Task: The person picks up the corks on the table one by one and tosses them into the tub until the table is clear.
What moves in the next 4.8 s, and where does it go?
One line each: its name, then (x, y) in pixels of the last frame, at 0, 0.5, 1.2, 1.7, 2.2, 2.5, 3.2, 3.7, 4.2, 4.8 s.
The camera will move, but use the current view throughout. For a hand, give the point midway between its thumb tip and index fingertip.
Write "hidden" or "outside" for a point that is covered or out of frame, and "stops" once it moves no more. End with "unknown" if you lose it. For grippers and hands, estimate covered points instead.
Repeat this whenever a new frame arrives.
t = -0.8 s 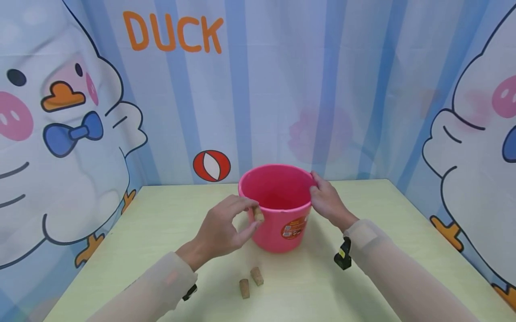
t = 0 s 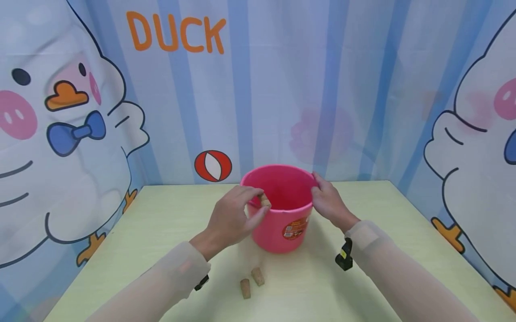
left hand: (266, 201) (268, 198) (270, 195) (269, 192) (268, 195) (265, 199) (260, 208) (259, 218) (258, 231) (255, 248)

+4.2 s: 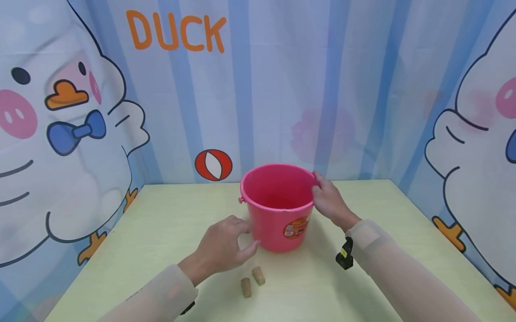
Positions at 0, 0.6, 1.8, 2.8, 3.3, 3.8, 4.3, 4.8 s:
tan cork: (246, 287) (246, 287) (246, 287) (244, 286) (246, 281) (252, 270) (257, 257) (261, 241)
left hand: (258, 231) (255, 247) (246, 277) (245, 278) (247, 275) (254, 266) (259, 255) (266, 236)

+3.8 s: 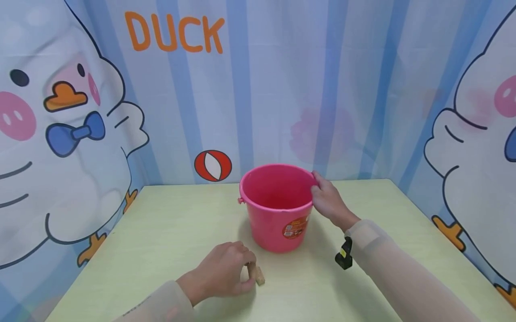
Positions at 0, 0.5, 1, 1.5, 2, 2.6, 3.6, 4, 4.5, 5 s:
tan cork: (252, 270) (256, 258) (260, 242) (263, 228) (264, 214) (266, 204) (270, 194) (272, 195) hidden hidden
left hand: (253, 266) (259, 255) (265, 236) (265, 224) (266, 212) (267, 205) (270, 197) (272, 196) (272, 194) (270, 198)

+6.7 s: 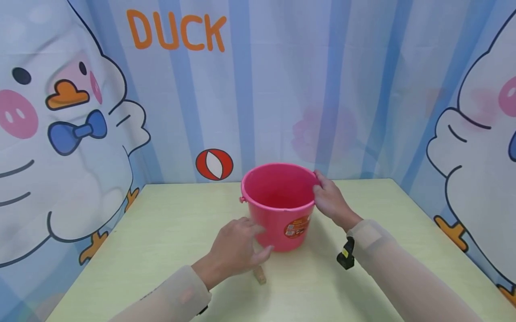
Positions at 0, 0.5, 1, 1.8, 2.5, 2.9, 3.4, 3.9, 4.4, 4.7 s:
tan cork: (260, 275) (260, 275) (260, 275) (260, 275) (260, 272) (262, 267) (265, 260) (269, 251) (274, 241) (275, 235)
left hand: (272, 233) (269, 242) (262, 260) (260, 269) (258, 268) (260, 264) (266, 259) (273, 248) (278, 238) (279, 233)

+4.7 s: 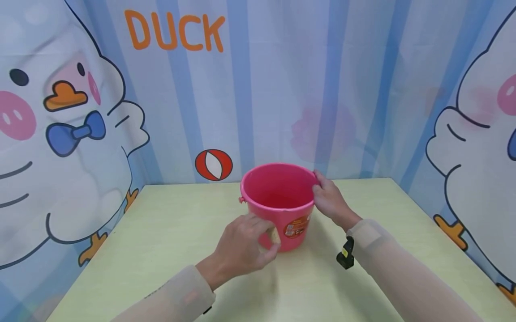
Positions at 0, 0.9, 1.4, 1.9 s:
tan cork: (274, 235) (275, 208) (276, 197) hidden
left hand: (278, 233) (276, 209) (275, 199) unknown

